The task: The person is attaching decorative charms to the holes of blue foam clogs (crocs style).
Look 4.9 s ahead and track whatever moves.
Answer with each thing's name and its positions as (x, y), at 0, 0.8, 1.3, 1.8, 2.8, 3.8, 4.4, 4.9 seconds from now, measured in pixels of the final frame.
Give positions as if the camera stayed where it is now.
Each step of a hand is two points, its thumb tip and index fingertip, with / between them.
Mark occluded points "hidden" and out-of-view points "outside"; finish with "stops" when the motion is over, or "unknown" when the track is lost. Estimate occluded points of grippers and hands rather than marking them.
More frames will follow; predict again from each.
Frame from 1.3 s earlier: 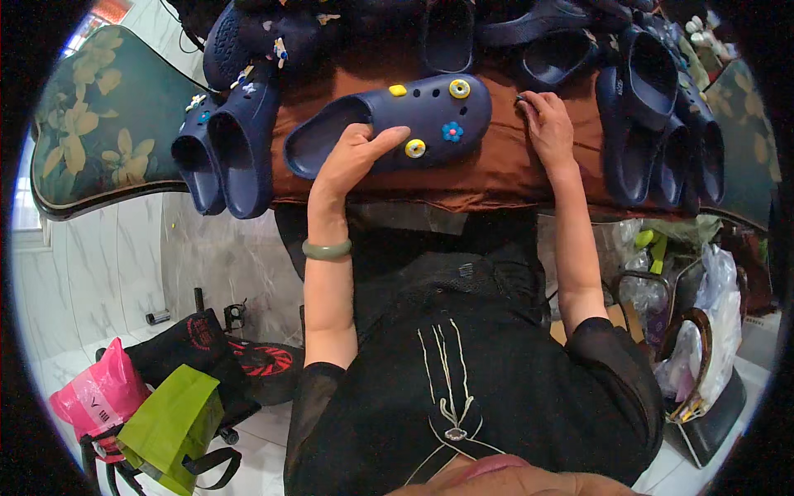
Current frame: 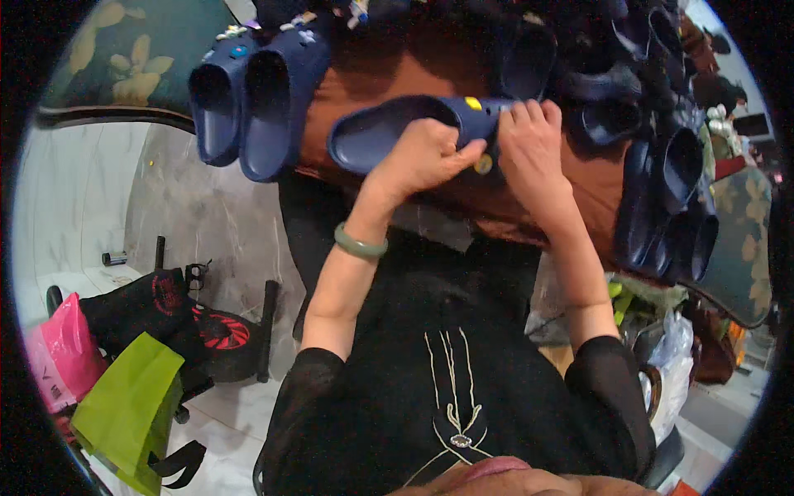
navy foam clog with yellow and blue charms: (428, 130) (443, 135) (440, 136) (446, 136) stops
left hand: (486, 148)/(447, 158) (491, 144)/(448, 155) (487, 150)/(455, 162) (474, 143)/(450, 161) (480, 144)/(462, 159) (468, 144)/(463, 150) stops
right hand: (508, 136)/(509, 126) (514, 131)/(499, 107) (507, 130)/(501, 117) (501, 135)/(499, 120) (491, 130)/(502, 123) (501, 122)/(506, 120) (502, 124)/(506, 120) (493, 126)/(498, 121)

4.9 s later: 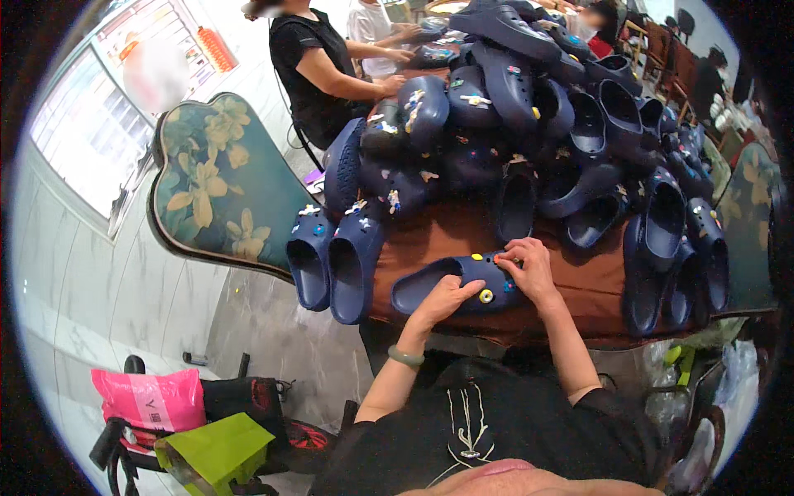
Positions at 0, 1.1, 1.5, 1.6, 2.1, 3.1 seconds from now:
navy foam clog with yellow and blue charms: (462, 283) (565, 256) (715, 220) (708, 228) (693, 232) hidden
small orange shoe charm: (499, 259) (547, 212) (722, 165) (706, 179) (679, 203) hidden
left hand: (482, 282)/(483, 286) (554, 305)/(560, 304) (518, 265)/(521, 268) (510, 273)/(512, 276) (504, 283)/(504, 280) (515, 272)/(510, 275)
right hand: (499, 264)/(503, 258) (547, 316)/(580, 284) (701, 258)/(720, 253) (703, 259)/(720, 253) (583, 259)/(585, 245) (485, 242)/(482, 241)

